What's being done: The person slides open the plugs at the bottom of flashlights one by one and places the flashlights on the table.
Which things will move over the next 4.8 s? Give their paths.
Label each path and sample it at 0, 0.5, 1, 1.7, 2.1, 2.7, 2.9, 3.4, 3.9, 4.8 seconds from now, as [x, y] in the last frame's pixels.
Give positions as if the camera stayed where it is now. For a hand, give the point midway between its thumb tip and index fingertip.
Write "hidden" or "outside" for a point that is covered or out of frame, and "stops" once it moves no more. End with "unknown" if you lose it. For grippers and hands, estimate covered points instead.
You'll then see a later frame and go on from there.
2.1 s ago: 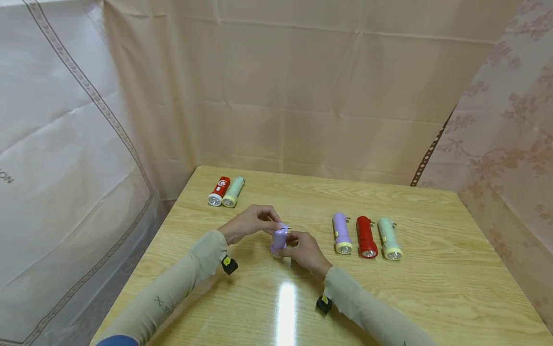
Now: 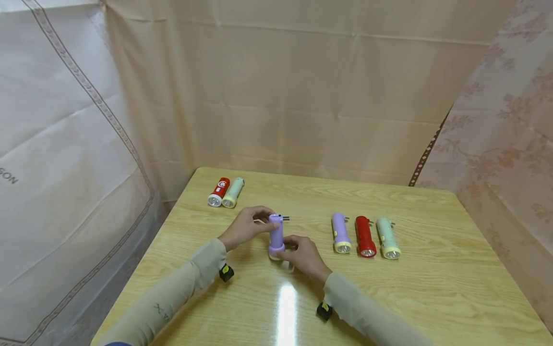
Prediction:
purple flashlight: [276, 236] [276, 235] [277, 235] [287, 233] [296, 231] [307, 228] [310, 228] [313, 229] stops
left hand: [278, 221] [277, 216] [278, 216] [290, 214] [298, 213] [310, 212] [312, 213] [314, 213] stops
right hand: [277, 247] [277, 246] [279, 247] [288, 244] [297, 242] [309, 238] [312, 237] [315, 235] stops

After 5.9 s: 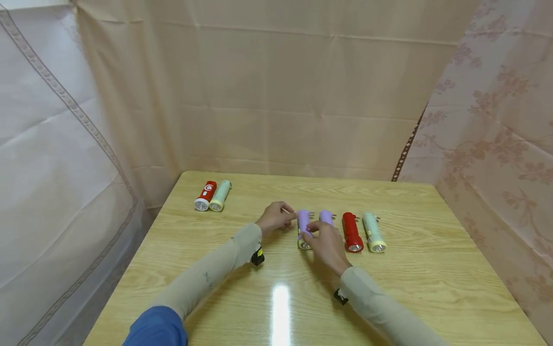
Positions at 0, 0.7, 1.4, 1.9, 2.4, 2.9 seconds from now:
left hand: [296, 214] [286, 229] [271, 235] [255, 222] [232, 201] [218, 187]
right hand: [304, 230] [304, 235] [293, 243] [276, 241] [257, 234] [245, 226]

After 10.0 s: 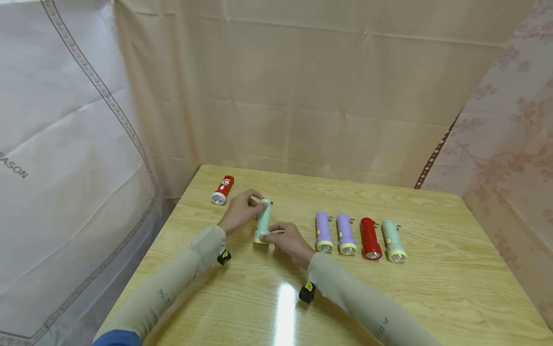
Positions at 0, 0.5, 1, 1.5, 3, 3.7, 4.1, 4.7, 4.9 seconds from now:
mint green flashlight: [264, 222] [269, 228] [271, 234] [271, 236] [273, 242] stops
left hand: [267, 203] [271, 209] [274, 214] [273, 215] [274, 233] [273, 226] stops
right hand: [264, 233] [270, 240] [274, 246] stops

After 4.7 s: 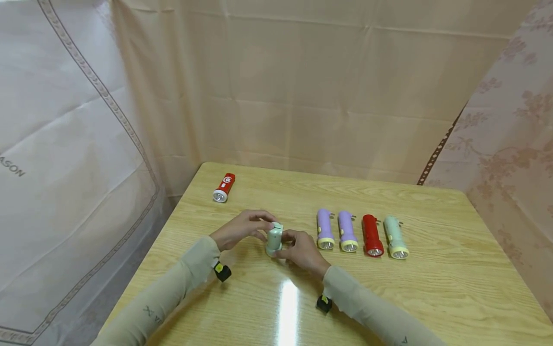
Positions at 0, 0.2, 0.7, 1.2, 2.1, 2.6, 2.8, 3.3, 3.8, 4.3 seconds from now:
left hand: [276, 224] [277, 224] [279, 225] [279, 225] [276, 229] [274, 221] [274, 217] [274, 214] [274, 214] [282, 212]

